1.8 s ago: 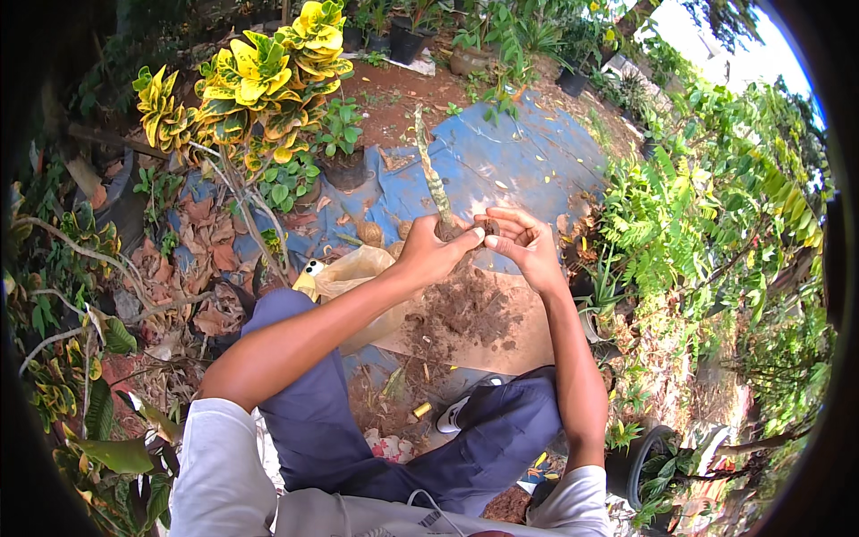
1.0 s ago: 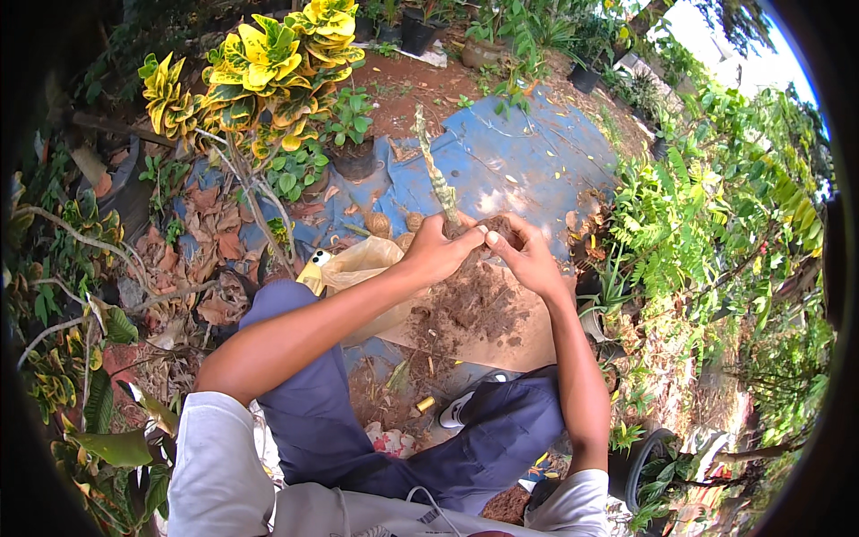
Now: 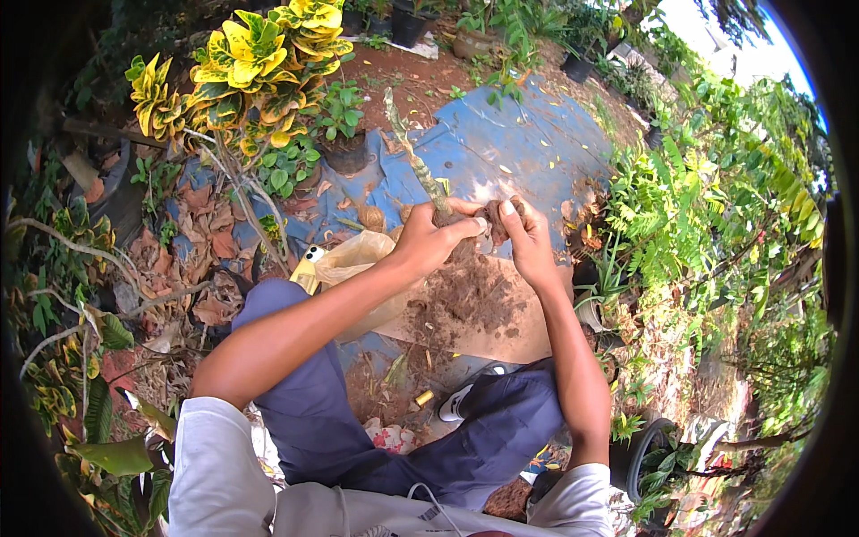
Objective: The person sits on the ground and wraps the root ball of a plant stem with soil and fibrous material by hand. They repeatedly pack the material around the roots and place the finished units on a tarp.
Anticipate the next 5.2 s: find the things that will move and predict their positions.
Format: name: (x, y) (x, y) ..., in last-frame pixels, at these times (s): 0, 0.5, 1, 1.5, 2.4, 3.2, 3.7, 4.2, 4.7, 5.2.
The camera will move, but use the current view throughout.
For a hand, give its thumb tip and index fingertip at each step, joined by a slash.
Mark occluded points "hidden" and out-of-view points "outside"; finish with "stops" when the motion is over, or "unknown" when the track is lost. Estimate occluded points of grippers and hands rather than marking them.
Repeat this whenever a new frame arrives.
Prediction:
plant stem with soil root ball: (450, 222) (459, 225) (452, 219) (464, 225) (452, 206) (430, 191) (419, 194) (436, 196) (407, 200) (387, 177)
left hand: (481, 225)/(480, 217) (488, 222)/(480, 208) (482, 204)/(471, 210) (453, 185)/(469, 206) (449, 164)/(466, 169) (421, 154)/(435, 166) (423, 154)/(438, 173) (437, 157)/(444, 168) (417, 162)/(421, 175) (382, 139)/(394, 158)
right hand: (504, 205)/(493, 217) (482, 219)/(487, 215) (482, 217)/(476, 207) (449, 225)/(469, 197) (453, 196)/(461, 172) (435, 186)/(439, 167) (416, 201)/(422, 177) (462, 182)/(452, 162) (417, 203)/(420, 183) (399, 198)/(400, 193)

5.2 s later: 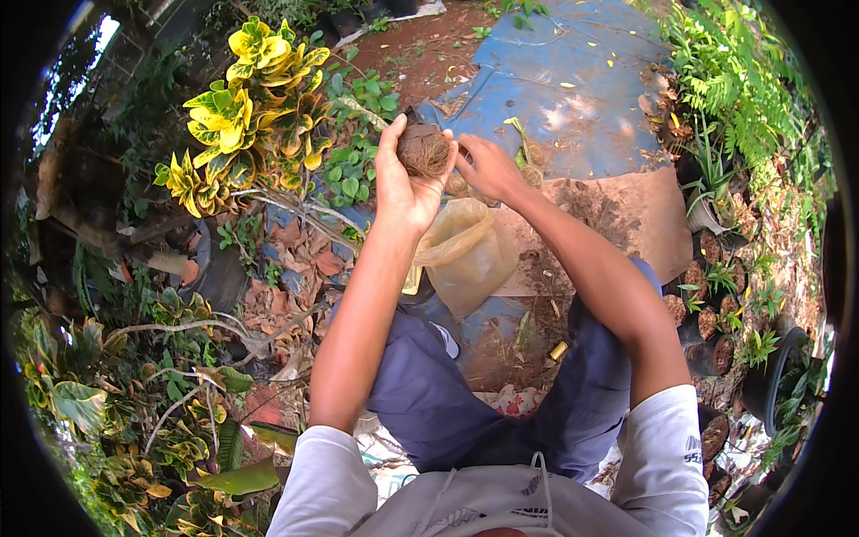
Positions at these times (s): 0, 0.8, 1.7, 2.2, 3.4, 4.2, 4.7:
plant stem with soil root ball: (423, 149) (420, 158) (452, 160) (474, 159) (478, 169) stops
translucent beige plastic bag: (464, 252) (478, 274) (513, 323) (510, 311) (504, 313) (503, 309) (503, 342)
large tuft of coconut fibre: hidden hidden hidden hidden (510, 309) (512, 309) (498, 347)
left hand: (396, 117)/(422, 128) (401, 125)/(418, 134) (436, 125)/(449, 134) (461, 122)/(471, 133) (469, 133)/(476, 143) stops
right hand: (456, 160)/(457, 154) (482, 313)/(463, 297) (501, 343)/(506, 311) (514, 314)/(507, 308) (516, 313)/(518, 292) (523, 321)/(527, 298) (484, 360)/(490, 331)

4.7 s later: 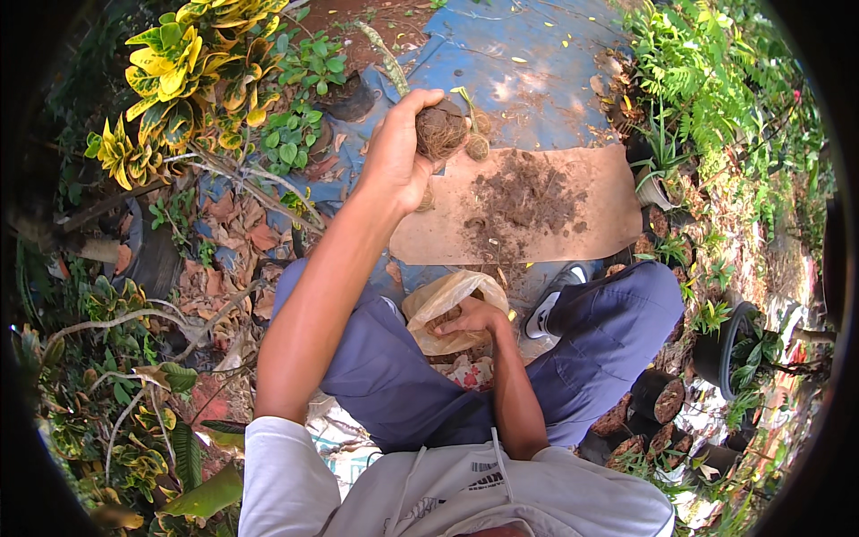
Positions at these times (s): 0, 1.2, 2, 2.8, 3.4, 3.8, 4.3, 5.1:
plant stem with soil root ball: (440, 129) (454, 153) (472, 224) (462, 202) (444, 191) (447, 177) (450, 176) (487, 214)
translucent beige plastic bag: (454, 311) (451, 287) (451, 287) (451, 287) (459, 294) (455, 282) (459, 301) (466, 286)
large tuft of coconut fibre: (448, 317) (482, 265) (490, 262) (475, 251) (508, 200) (507, 188) (511, 185) (543, 234)
left hand: (434, 89)/(438, 103) (481, 134)/(467, 137) (490, 251)/(477, 221) (486, 226)/(472, 184) (464, 187)/(466, 152) (473, 167)/(476, 155) (478, 168)/(478, 152) (526, 215)/(503, 195)
right hand: (436, 332)/(438, 301) (494, 257)/(486, 249) (496, 253)/(490, 242) (483, 275)/(483, 264) (463, 296)/(465, 278) (464, 281)/(477, 249) (451, 306)/(457, 294) (525, 241)/(539, 214)

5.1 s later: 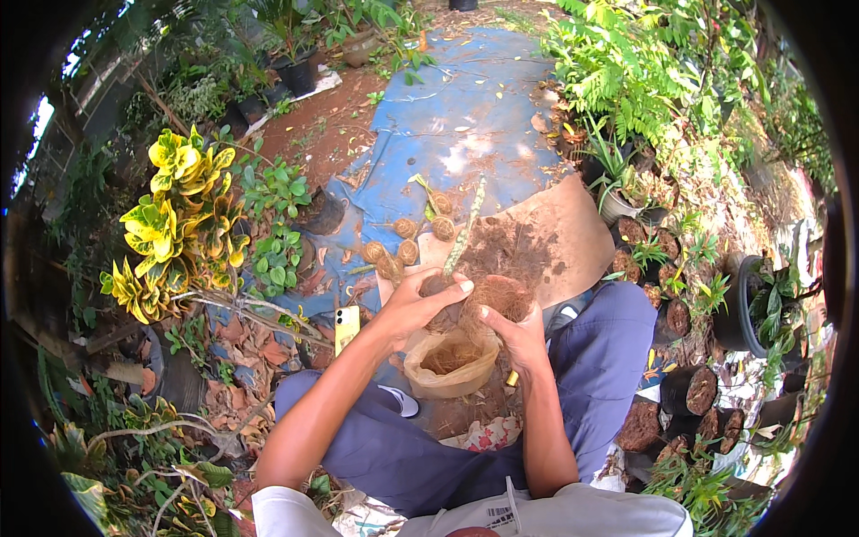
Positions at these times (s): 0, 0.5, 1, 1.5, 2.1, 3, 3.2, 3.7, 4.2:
plant stem with soil root ball: (440, 297) (454, 308) (458, 304) (464, 302) (472, 301) (493, 284) (504, 287) (508, 273) (532, 273)
large tuft of coconut fibre: (495, 298) (504, 289) (505, 277) (527, 260) (536, 290) (548, 277) (561, 274) (563, 270) (574, 278)
left hand: (469, 289)/(454, 274) (485, 312)/(484, 288) (485, 304)/(491, 283) (490, 305)/(501, 282) (497, 303)/(506, 280) (518, 274)/(518, 255) (529, 278)/(531, 262) (535, 260)/(536, 248) (530, 239)/(547, 236)
right hand: (479, 310)/(489, 280) (491, 295)/(501, 276) (499, 293)/(506, 271) (523, 292)/(534, 279) (537, 308)/(538, 288) (549, 292)/(557, 276) (555, 290)/(576, 259) (565, 285)/(568, 266) (563, 291)/(569, 252)

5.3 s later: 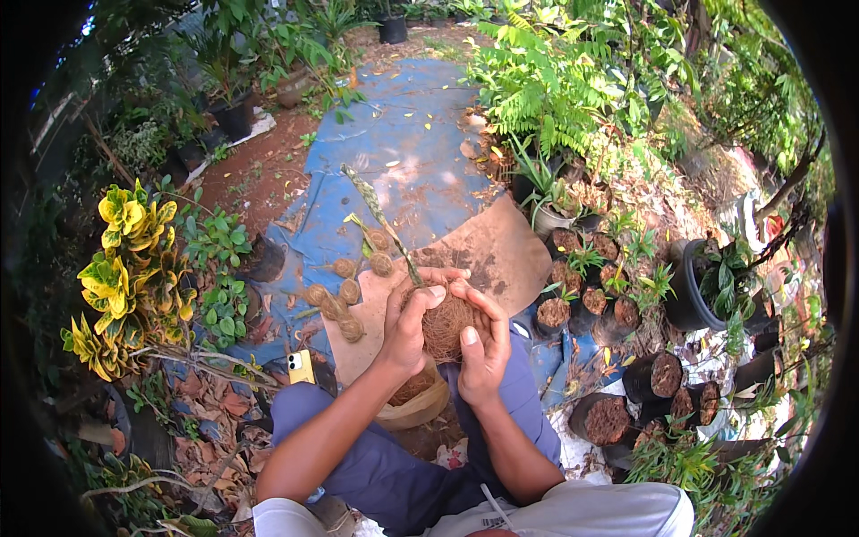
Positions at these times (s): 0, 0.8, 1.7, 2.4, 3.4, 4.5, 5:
plant stem with soil root ball: (442, 320) (471, 323) (439, 339) (481, 311) (433, 328) (406, 332) (350, 312)
large tuft of coconut fibre: (454, 324) (480, 322) (450, 344) (491, 314) (447, 327) (419, 335) (358, 312)
left hand: (438, 293)/(450, 280) (444, 284)/(459, 297) (441, 318)/(449, 312) (468, 322)/(450, 293) (435, 305)/(445, 300) (415, 287)/(409, 284) (335, 276)/(343, 278)
right hand: (463, 333)/(471, 288) (456, 334)/(487, 289) (477, 319)/(444, 292) (511, 318)/(499, 287) (472, 311)/(453, 307) (427, 351)/(457, 308) (419, 395)/(417, 378)

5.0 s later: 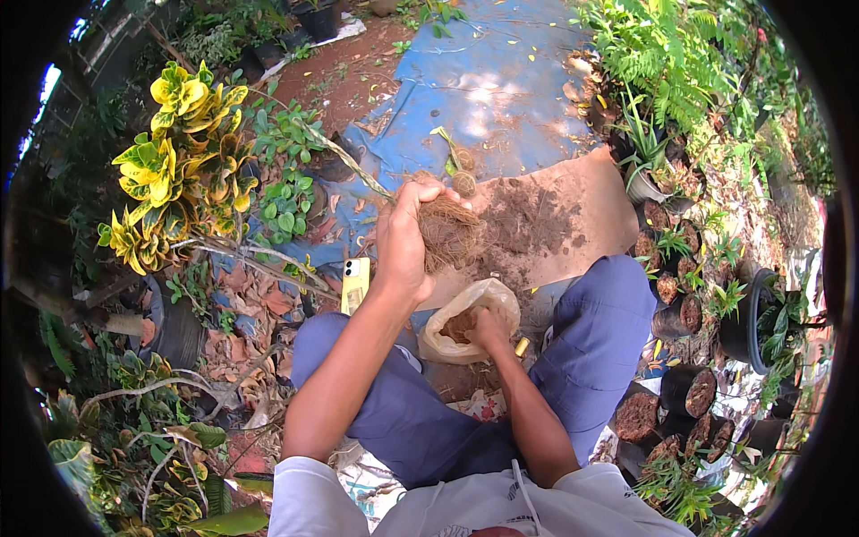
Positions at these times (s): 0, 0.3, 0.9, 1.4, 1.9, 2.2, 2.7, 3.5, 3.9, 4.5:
plant stem with soil root ball: (438, 228) (440, 229) (435, 222) (460, 232) (516, 241) (515, 245) (529, 270) (538, 276) (539, 273) (511, 276)
small tuft of coconut fibre: hidden hidden (496, 287) (555, 248) (527, 239) (531, 253) (542, 284) (556, 281) hidden hidden
left hand: (429, 184)/(437, 188) (429, 185)/(437, 187) (425, 179)/(439, 185) (461, 192)/(469, 196) (509, 200)/(515, 201) (522, 208)/(499, 204) (529, 223)/(529, 227) (549, 244)/(514, 223) (548, 243)/(522, 220) (502, 225)/(523, 241)
right hand: (471, 330)/(474, 312) (479, 339)/(481, 321) (488, 285)/(487, 276) (561, 256)/(562, 237) (529, 264)/(525, 232) (543, 271)/(547, 242) (553, 274)/(555, 228) (575, 260)/(554, 241) (568, 257)/(555, 232) (504, 285)/(515, 252)

